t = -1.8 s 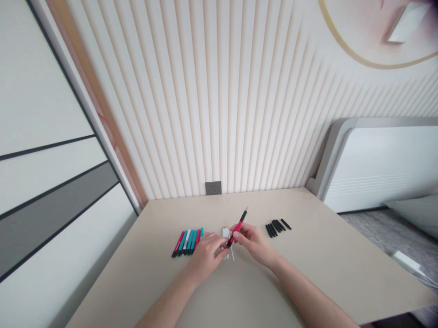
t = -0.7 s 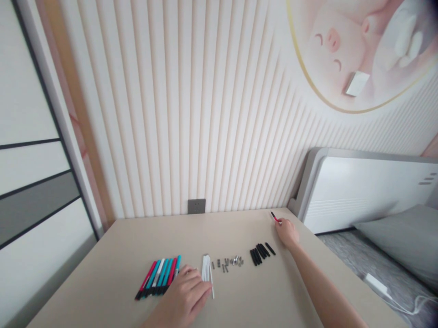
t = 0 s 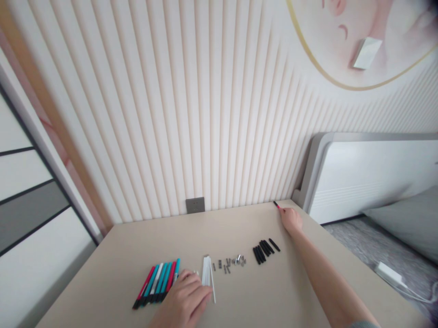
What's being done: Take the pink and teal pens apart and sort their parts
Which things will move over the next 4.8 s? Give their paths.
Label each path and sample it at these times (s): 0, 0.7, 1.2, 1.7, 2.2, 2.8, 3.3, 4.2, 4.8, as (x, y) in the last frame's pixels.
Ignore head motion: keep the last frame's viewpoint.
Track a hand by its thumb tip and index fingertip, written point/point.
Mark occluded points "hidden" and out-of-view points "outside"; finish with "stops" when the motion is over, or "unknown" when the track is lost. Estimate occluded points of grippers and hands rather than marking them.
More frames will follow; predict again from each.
small white plastic plug: hidden hidden hidden hidden hidden hidden (193, 284) (210, 270) (210, 261)
left hand: (208, 294)/(213, 298) (182, 274)/(187, 271) (176, 267)/(180, 263) (171, 266)/(175, 265) (169, 268)/(173, 269) (173, 272)/(175, 273) (181, 275)/(180, 277) (178, 273)/(178, 282) (177, 269)/(180, 268)
right hand: (282, 208)/(282, 213) (289, 219)/(287, 218) (290, 220)/(291, 215) (238, 238)/(234, 234) (230, 258)/(226, 256) (203, 284)/(195, 281) (199, 285)/(193, 287) (214, 275)/(209, 275) (217, 271)/(208, 265)

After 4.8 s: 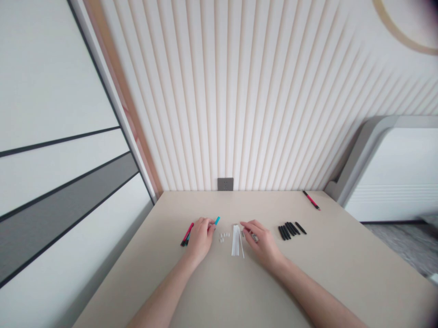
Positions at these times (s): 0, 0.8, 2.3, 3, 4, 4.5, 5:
teal pen barrel: (215, 224) (225, 227) (233, 230) (234, 231) (229, 223) stops
white ink refill: (242, 245) (242, 245) (242, 245) (242, 245) (242, 245) (242, 245) (238, 254)
left hand: (213, 226)/(214, 226) (225, 229)/(227, 230) (228, 234)/(230, 233) (230, 235)/(230, 233) (219, 226)/(222, 224) stops
right hand: (247, 231)/(239, 226) (247, 230)/(240, 228) (249, 228)/(243, 228) (250, 231)/(246, 228) (255, 224)/(250, 223) (244, 246)/(241, 250) (239, 251)/(238, 256)

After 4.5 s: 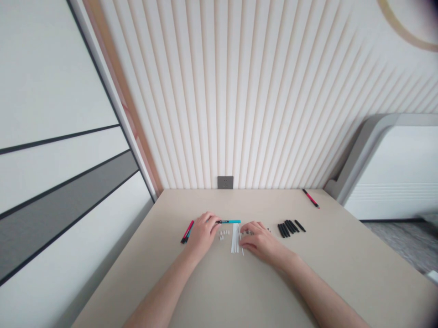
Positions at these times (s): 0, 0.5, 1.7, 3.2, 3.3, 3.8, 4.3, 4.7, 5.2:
white ink refill: (242, 242) (238, 251) (248, 227) (248, 226) (248, 227) (247, 219) (249, 226) (244, 219) (243, 213)
right hand: (244, 243)/(241, 248) (239, 248)/(238, 253) (251, 227)/(244, 223) (251, 227)/(243, 223) (250, 229)/(242, 223) (255, 222)/(250, 218) (251, 227)/(249, 231) (257, 221)/(251, 211) (249, 233)/(248, 237)

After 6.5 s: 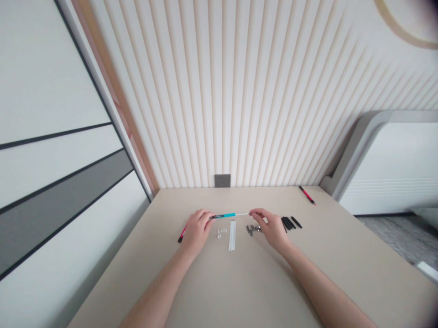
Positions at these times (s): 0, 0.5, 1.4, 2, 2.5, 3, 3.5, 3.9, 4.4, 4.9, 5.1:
teal pen barrel: (224, 216) (224, 216) (230, 223) (226, 217) (225, 216) (222, 214) (224, 216) stops
white ink refill: (241, 214) (241, 214) (245, 223) (242, 215) (241, 215) (238, 210) (239, 213) stops
small metal spring: (250, 214) (250, 213) (249, 222) (247, 215) (245, 215) (242, 209) (243, 213) stops
black pen grip section: hidden hidden hidden hidden hidden hidden hidden hidden (274, 225) (263, 209) (259, 210)
right hand: (254, 215)/(250, 215) (255, 215)/(251, 214) (251, 219)/(249, 226) (257, 224)/(256, 224) (256, 218)/(254, 220) (257, 220)/(253, 220) (263, 218)/(259, 217) (277, 223)/(275, 222) (275, 223)/(273, 224) (268, 205)/(266, 206) (264, 207)/(262, 208)

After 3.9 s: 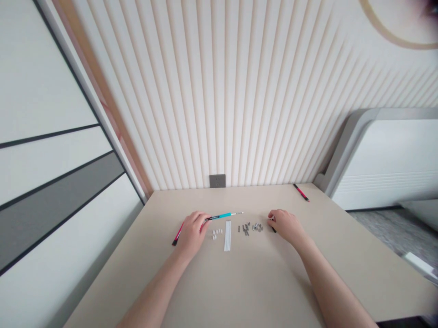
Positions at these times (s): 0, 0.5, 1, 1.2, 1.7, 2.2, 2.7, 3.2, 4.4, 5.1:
black pen grip section: hidden (269, 224) (258, 208) (254, 210) (253, 211) (253, 209) (252, 209) (245, 215) (242, 220) (242, 221)
right hand: (272, 221)/(270, 220) (270, 222)/(268, 223) (262, 204)/(261, 205) (258, 206)/(257, 207) (257, 207)/(256, 208) (258, 206)/(258, 207) (257, 206)/(257, 208) (251, 213)/(250, 212) (248, 216)/(245, 220) (245, 223)/(244, 225)

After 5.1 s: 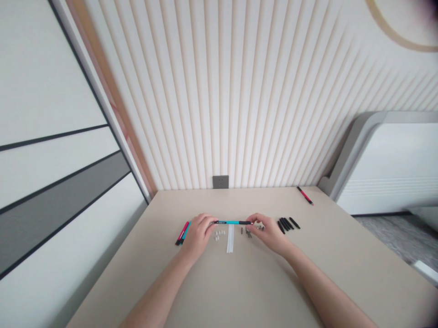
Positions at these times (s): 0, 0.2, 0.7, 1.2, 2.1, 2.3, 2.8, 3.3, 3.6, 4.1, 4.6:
silver pen tip: hidden hidden hidden hidden hidden hidden hidden hidden (253, 225) (253, 215) (250, 217)
left hand: (215, 224)/(217, 223) (216, 226)/(218, 224) (216, 226)/(217, 225) (217, 227)/(218, 227) (218, 229)/(220, 229) (220, 232)/(222, 232) (215, 225)/(218, 224) stops
right hand: (248, 225)/(247, 226) (251, 219)/(249, 229) (250, 222)/(248, 228) (249, 225)/(248, 227) (250, 229)/(248, 231) (251, 229)/(250, 234) (259, 215)/(255, 219) (253, 224)/(251, 225) (253, 225)/(252, 227) (257, 215)/(254, 215) (253, 219)/(250, 218)

